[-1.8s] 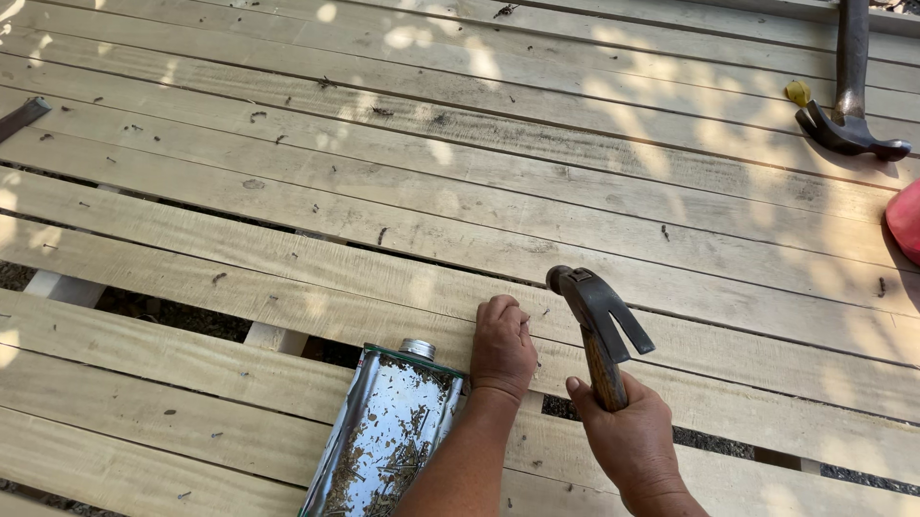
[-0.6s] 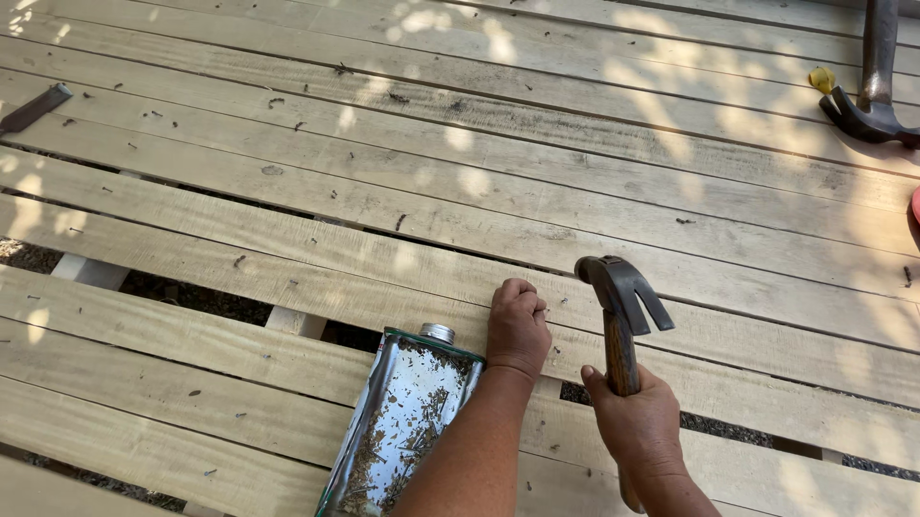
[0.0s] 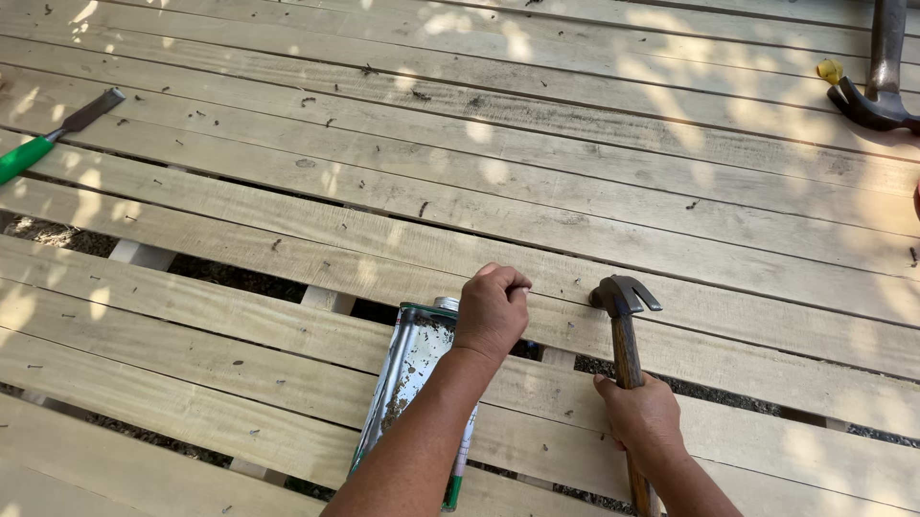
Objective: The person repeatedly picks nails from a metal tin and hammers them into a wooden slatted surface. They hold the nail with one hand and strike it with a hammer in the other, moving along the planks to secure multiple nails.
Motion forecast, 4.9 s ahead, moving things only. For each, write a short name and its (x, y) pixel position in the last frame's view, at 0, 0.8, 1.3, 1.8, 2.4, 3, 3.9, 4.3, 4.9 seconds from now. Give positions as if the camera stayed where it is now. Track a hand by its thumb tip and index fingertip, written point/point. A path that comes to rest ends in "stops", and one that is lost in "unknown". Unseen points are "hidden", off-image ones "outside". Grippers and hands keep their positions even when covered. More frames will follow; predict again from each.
claw hammer with wooden handle: (625, 352) (624, 349) (624, 350) (622, 348) (633, 404) (636, 447) (643, 452) (639, 451) (638, 309)
cut-open metal tin of nails: (417, 388) (417, 388) (404, 388) (456, 355) (460, 360) (452, 358) stops
small nail: hidden hidden hidden hidden hidden hidden (459, 376) (473, 379) (532, 236)
left hand: (524, 287)/(527, 292) (462, 338)/(465, 338) (492, 337)/(463, 324) (500, 351)/(508, 329) (475, 409)/(487, 394) (460, 383)/(468, 377) (458, 392)/(462, 369) (462, 390)/(473, 375) (530, 225)/(533, 221)
right hand: (595, 379)/(613, 401) (596, 375)/(609, 400) (596, 378)/(607, 401) (595, 378)/(606, 401) (607, 441)/(628, 461) (610, 492)/(621, 516) (620, 490)/(636, 497) (612, 486)/(629, 502) (609, 340)/(623, 363)

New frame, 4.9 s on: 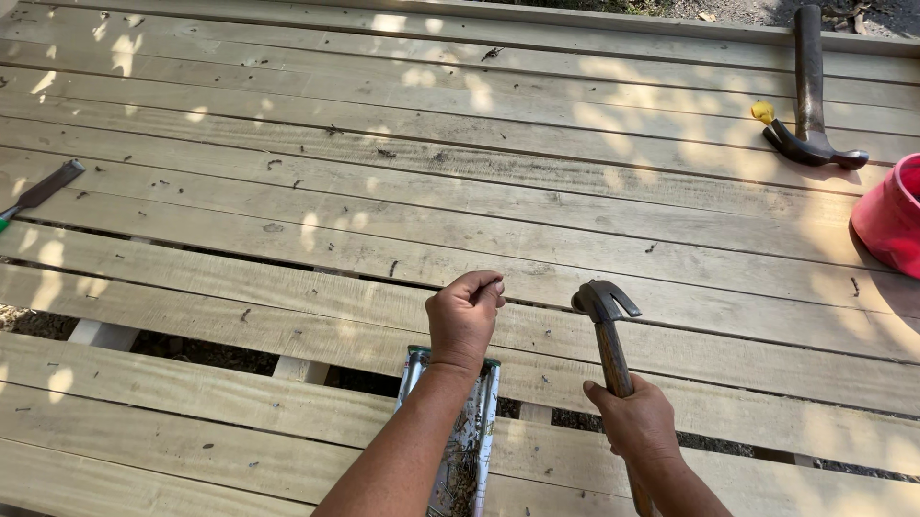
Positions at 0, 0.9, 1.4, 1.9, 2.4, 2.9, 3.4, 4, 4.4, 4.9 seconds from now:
claw hammer with wooden handle: (611, 352) (601, 351) (600, 353) (590, 320) (610, 308) (592, 317) (591, 313) (575, 325) (538, 345) (550, 370)
cut-open metal tin of nails: (457, 438) (457, 438) (457, 438) (457, 438) (457, 438) (457, 438) (457, 438) (457, 438) (458, 419) (439, 416)
small nail: (502, 292) (551, 284) (554, 287) (555, 286) (555, 285) (555, 285) hidden hidden hidden hidden
left hand: (499, 282)/(502, 277) (553, 282)/(552, 282) (557, 287)/(555, 286) (551, 291)/(550, 290) (527, 289)/(531, 290) (524, 294)/(531, 291) (528, 296)/(534, 292) (519, 320)/(527, 304) (463, 369)/(466, 361) (450, 454)/(452, 415)
right hand: (586, 385)/(601, 407) (587, 390)/(593, 406) (583, 391)/(593, 410) (582, 361)/(594, 377) (587, 336)/(601, 358) (579, 347)/(584, 358) (581, 356)/(592, 370) (558, 368)/(573, 380) (525, 391)/(538, 405) (535, 426)/(552, 438)

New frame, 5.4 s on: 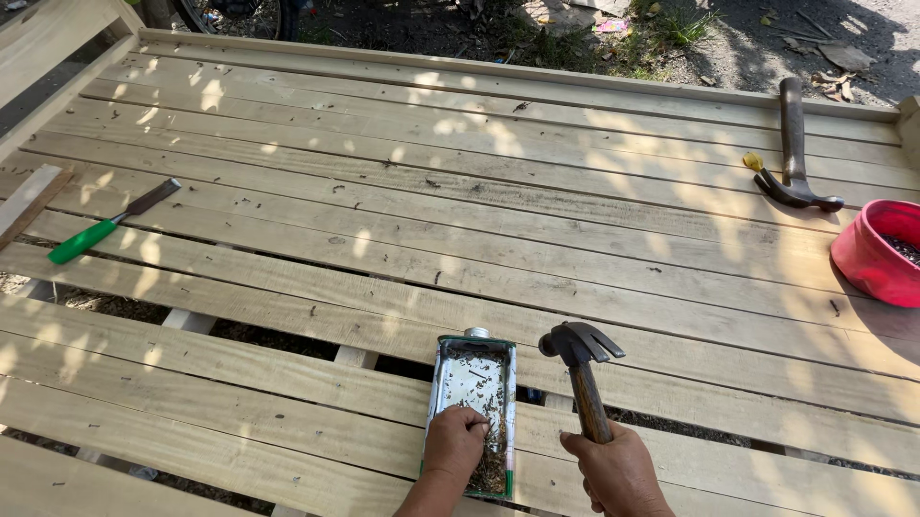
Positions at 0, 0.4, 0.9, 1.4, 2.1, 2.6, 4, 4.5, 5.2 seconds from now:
claw hammer with wooden handle: (585, 391) (589, 422) (549, 477) (578, 516) outside outside outside outside outside
cut-open metal tin of nails: (471, 409) (471, 409) (468, 409) (491, 429) (652, 504) outside stops
left hand: (486, 425)/(483, 423) (481, 418)/(481, 419) (501, 424)/(504, 424) (519, 449)/(522, 442) outside (652, 516)/(651, 504) outside outside outside
right hand: (564, 437)/(584, 450) (569, 470)/(585, 484) outside outside outside outside outside outside outside

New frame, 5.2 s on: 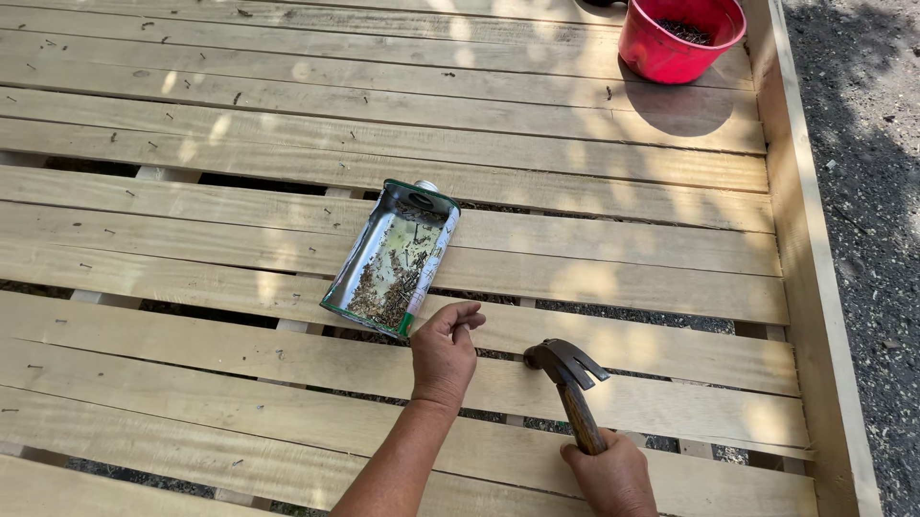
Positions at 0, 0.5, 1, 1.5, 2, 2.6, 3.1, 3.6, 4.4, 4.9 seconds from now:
small nail: hidden hidden hidden hidden (407, 284) (399, 283) hidden hidden (522, 320) (526, 326)
left hand: (463, 322)/(478, 308) (402, 313)/(411, 285) (406, 279)/(407, 276) (402, 285)/(403, 279) (406, 286)/(406, 280) (401, 291)/(402, 278) (475, 312)/(486, 311) (502, 338)/(509, 336) (524, 320)/(526, 318) (525, 319)/(525, 322)
right hand: (564, 449)/(578, 460) (571, 453)/(583, 446) (572, 450)/(582, 445) (570, 446)/(570, 457) (568, 444)/(574, 454) (570, 444)/(579, 440) (567, 446)/(576, 445) (562, 451)/(571, 457) (560, 443)/(579, 465) (562, 452)/(579, 457)

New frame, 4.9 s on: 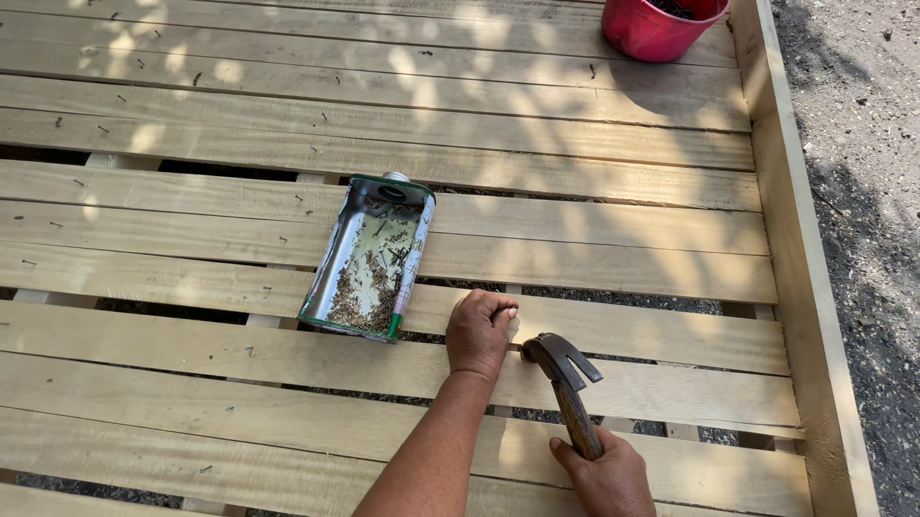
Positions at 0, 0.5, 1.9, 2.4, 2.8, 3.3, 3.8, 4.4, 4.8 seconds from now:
claw hammer with wooden handle: (571, 404) (577, 402) (562, 366) (583, 343) (574, 347) (580, 351) (569, 348) stops
left hand: (512, 307)/(512, 310) (516, 317)/(515, 316) (514, 318)/(514, 316) (489, 353)/(487, 314) (491, 354)/(491, 312) (494, 351)/(490, 315) (466, 306)/(480, 298) (387, 290)/(389, 286) (389, 281)/(397, 269)
right hand: (552, 441)/(570, 446) (555, 439)/(572, 453) (549, 405)/(568, 427) (555, 373)/(578, 402) (556, 387)/(569, 401) (552, 380)/(566, 398) (555, 388)/(566, 403) (560, 392)/(572, 405) (563, 394)/(571, 408)

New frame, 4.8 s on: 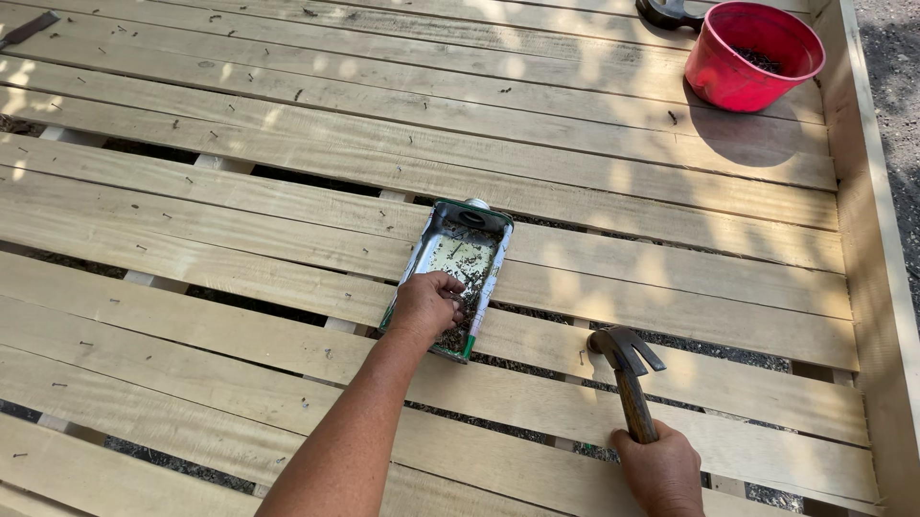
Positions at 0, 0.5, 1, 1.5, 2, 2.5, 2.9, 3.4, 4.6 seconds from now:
claw hammer with wooden handle: (631, 393) (629, 394) (627, 394) (627, 393) (637, 470) (636, 473) (632, 465) (628, 457) (644, 454)
small nail: hidden (460, 290) (489, 276) (556, 382) (563, 398) (568, 406) (566, 399) (569, 396) (573, 403)
left hand: (454, 302)/(463, 291) (457, 291)/(460, 287) (491, 278)/(487, 270) (558, 382)/(559, 379) (568, 399)/(568, 396) (571, 404)/(568, 403) (569, 403)/(566, 404) (562, 405)/(567, 394) (535, 387)/(529, 378)
right hand: (618, 436)/(626, 452) (614, 435)/(621, 447) (613, 433)/(619, 448) (610, 431)/(621, 447) (623, 516)/outside outside (613, 502)/outside (617, 500)/(629, 505) (616, 484)/(630, 501)

